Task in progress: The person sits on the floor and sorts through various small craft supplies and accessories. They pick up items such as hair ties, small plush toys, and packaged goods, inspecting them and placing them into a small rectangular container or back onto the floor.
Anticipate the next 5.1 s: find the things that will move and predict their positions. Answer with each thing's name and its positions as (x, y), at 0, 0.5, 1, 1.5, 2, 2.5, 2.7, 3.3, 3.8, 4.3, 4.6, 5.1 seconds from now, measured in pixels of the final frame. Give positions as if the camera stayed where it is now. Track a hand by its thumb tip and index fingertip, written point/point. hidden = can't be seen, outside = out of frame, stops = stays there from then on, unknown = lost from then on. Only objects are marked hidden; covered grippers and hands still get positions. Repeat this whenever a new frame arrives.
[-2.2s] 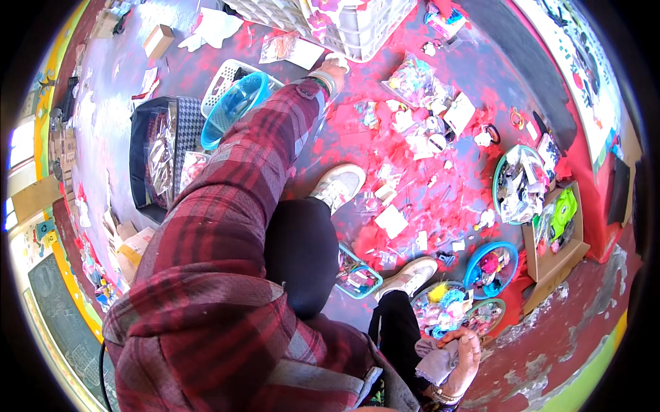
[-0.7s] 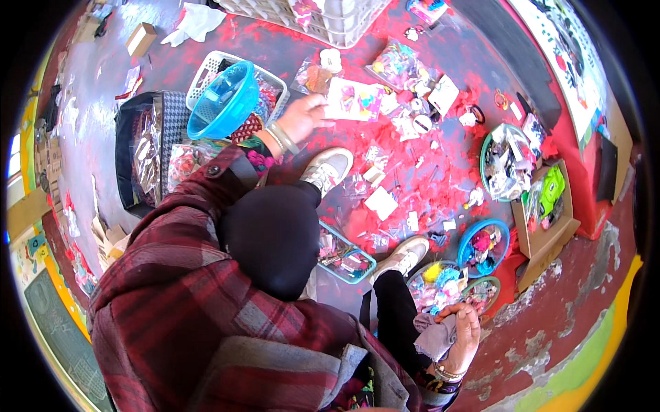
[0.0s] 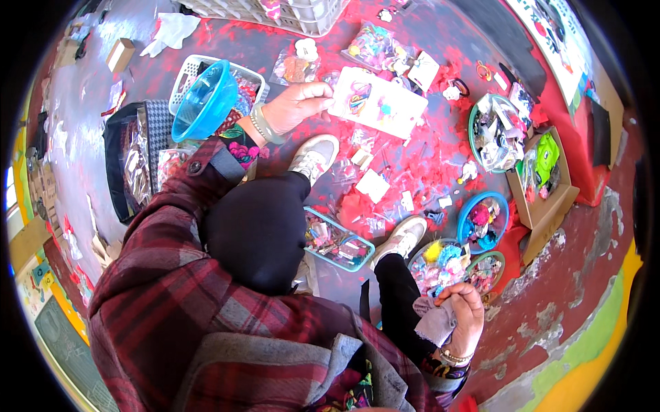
mauve cleaning cloth: (434, 320) (418, 314) (434, 309) (433, 309) (433, 312) (434, 311) (439, 323) (396, 403) (324, 370) (325, 352) (344, 380) (354, 403)
pink hair accessory pack: (377, 103) (412, 244) (438, 241) (437, 241) (438, 243) (439, 244) (453, 248) (434, 394) (349, 368) (349, 344) (359, 363) hidden
clear bag of beaded accessories: (296, 68) (296, 68) (298, 72) (299, 51) (333, 55) (341, 54) (352, 62) (377, 96) (411, 300) (400, 356) (391, 399) outside
left hand: (329, 104)/(333, 107) (385, 209)/(383, 215) (289, 79)/(290, 59) (291, 65)/(292, 54) (318, 57)/(332, 44) (325, 59)/(336, 42) (338, 62)/(347, 53) (318, 92)/(341, 71) (362, 274)/(398, 254) (366, 321)/(397, 301) (370, 345)/(398, 333) (339, 382)/(362, 401)
right hand: (456, 297)/(453, 290) (439, 282)/(434, 271) (458, 278)/(453, 271) (458, 278)/(453, 273) (459, 281)/(452, 277) (456, 283)/(452, 278) (471, 292)/(464, 287) (419, 409)/(416, 399) (337, 373)/(338, 367) (336, 352)/(334, 349) (364, 379)/(360, 374) (397, 404)/(376, 393)

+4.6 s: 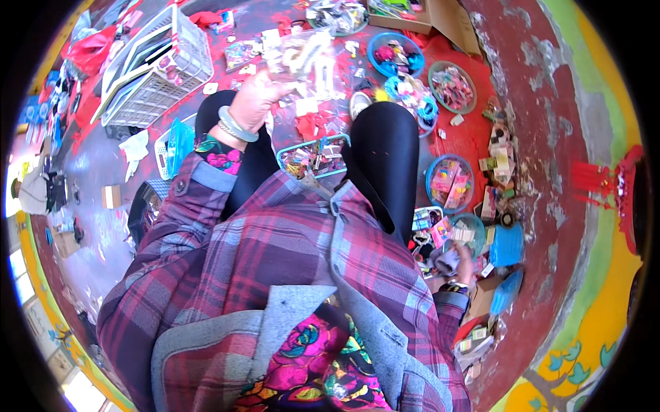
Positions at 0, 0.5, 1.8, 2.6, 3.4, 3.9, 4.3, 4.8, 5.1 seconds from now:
mauve cleaning cloth: (447, 263) (371, 157) (340, 150) (346, 93) (331, 121) (316, 110) (208, 164) (196, 145) (162, 202)
clear bag of beaded accessories: (301, 62) (325, 101) (298, 98) (308, 106) (238, 80) (255, 95) (209, 109) (168, 224) (166, 255)
left hand: (289, 84)/(298, 68) (289, 110)/(308, 95) (281, 95)/(306, 87) (293, 106)/(309, 93) (211, 88)/(232, 66) (249, 96)/(271, 86) (246, 156)/(228, 131) (155, 233)/(159, 210) (167, 261)/(151, 247)
right hand: (461, 242)/(455, 243) (379, 98)/(352, 112) (333, 114)/(328, 110) (356, 79)/(354, 65) (336, 96)/(327, 94) (296, 138)/(286, 122) (221, 155)/(193, 148) (198, 136)/(185, 132) (162, 195)/(150, 195)

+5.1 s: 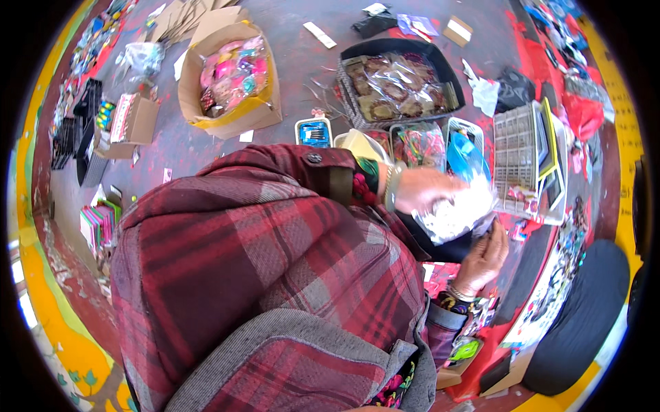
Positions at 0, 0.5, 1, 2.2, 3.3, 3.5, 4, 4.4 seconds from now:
mauve cleaning cloth: (484, 225) (483, 231) (500, 324) (453, 345) (443, 340) (444, 342) (457, 316) (456, 295)
clear bag of beaded accessories: (457, 209) (217, 65) hidden hidden hidden hidden hidden hidden
white scalloped display card: (484, 201) (484, 201) (484, 201) (482, 200) (496, 269) (484, 255) (485, 297) (480, 286)
small pale hair clip: hidden hidden hidden hidden hidden hidden (469, 299) (464, 283)
left hand: (453, 207)/(472, 191) (201, 69)/(196, 73) (348, 49)/(347, 40) (470, 202)/(478, 196) (492, 259)/(490, 263) (478, 250)/(475, 251) (478, 285)/(471, 287) (476, 274)/(472, 278)
right hand: (488, 234)/(497, 223) (491, 236)/(498, 226) (511, 334)/(516, 326) (459, 344)/(459, 338) (445, 340)/(451, 335) (445, 342)/(452, 338) (468, 311)/(467, 308) (466, 292)/(465, 288)

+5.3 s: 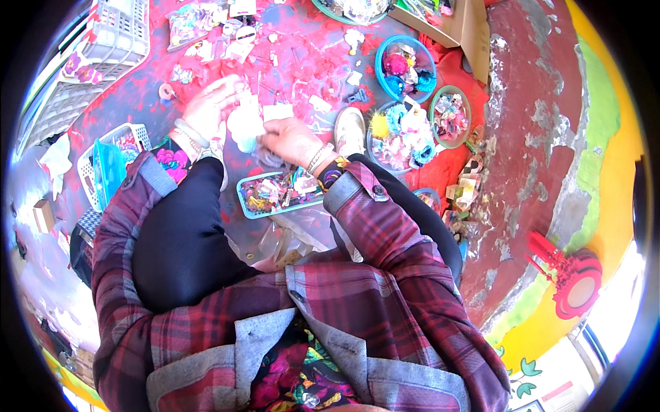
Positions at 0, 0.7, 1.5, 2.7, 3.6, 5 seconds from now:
mauve cleaning cloth: (270, 157) (233, 92) (239, 100) (271, 100) (267, 120) (268, 128)
white scalloped display card: (245, 122) (230, 90) hidden (231, 84) (235, 87) (247, 98)
left hand: (229, 83)/(243, 83) (236, 82)/(258, 82) (230, 86)/(250, 82) (212, 92)/(233, 62) (212, 96)/(224, 84) (233, 100)/(240, 96)
right hand: (262, 137)/(262, 136) (243, 108)/(239, 88) (260, 85)/(248, 72) (258, 92)/(254, 68) (262, 81)/(255, 83) (253, 102)/(252, 97)

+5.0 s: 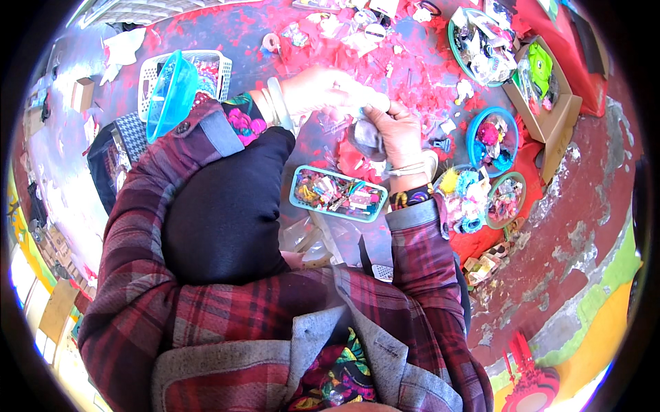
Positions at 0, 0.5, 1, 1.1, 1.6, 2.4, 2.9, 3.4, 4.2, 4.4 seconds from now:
mauve cleaning cloth: (369, 139) (372, 138) (369, 137) (370, 129) (369, 135) (372, 142) (385, 141) (377, 133) (327, 163) (321, 163)
white scalloped display card: (364, 100) (363, 97) (357, 88) (359, 86) (358, 90) (351, 98) (328, 90) hidden hidden hidden
small pale hair clip: hidden (371, 111) (368, 106) (363, 100) hidden hidden (376, 106) (373, 82) (323, 122) (323, 124)
left hand: (353, 95)/(359, 94) (346, 87)/(358, 90) (336, 74)/(350, 78) (335, 73)/(348, 76) (334, 84)/(344, 81) (329, 93)/(327, 95) (300, 87)/(314, 88) (217, 47)/(226, 27) (319, 120)/(318, 120) (317, 122)/(315, 122)
right hand: (368, 107)/(368, 101) (374, 113)/(372, 112) (371, 107)/(375, 112) (369, 107)/(375, 107) (393, 94)/(375, 88) (383, 105)/(373, 93) (393, 113)/(383, 114) (387, 104)/(379, 101) (326, 136)/(327, 142) (324, 136)/(327, 149)

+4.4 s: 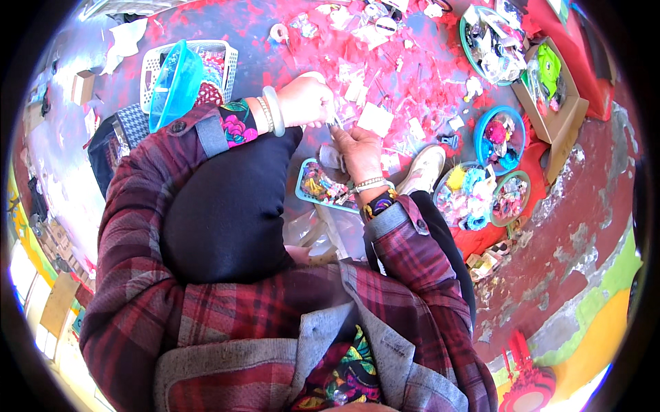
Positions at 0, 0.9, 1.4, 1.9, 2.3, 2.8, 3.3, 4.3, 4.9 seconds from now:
mauve cleaning cloth: (331, 158) (370, 190) (382, 133) (391, 77) (391, 94) (407, 84) (404, 197) (367, 217) hidden
crumpled red wrapper: (362, 149) (362, 149) (362, 149) (362, 149) (362, 149) (362, 149) (362, 149) (362, 149) (426, 115)
left hand: (328, 116)/(326, 116) (306, 94)/(304, 99) (292, 96)/(291, 100) (288, 91)/(287, 97) (285, 91)/(284, 98) (284, 94)/(283, 99) (298, 93)/(297, 97) (301, 93)/(299, 96) (294, 93)/(292, 97)
right hand: (334, 130)/(338, 144) (368, 174)/(371, 171) (385, 88)/(387, 87) (397, 62)/(400, 60) (391, 81)/(398, 81) (417, 74)/(427, 77) (396, 178)/(396, 175) (365, 201)/(368, 196) (430, 148)/(432, 149)

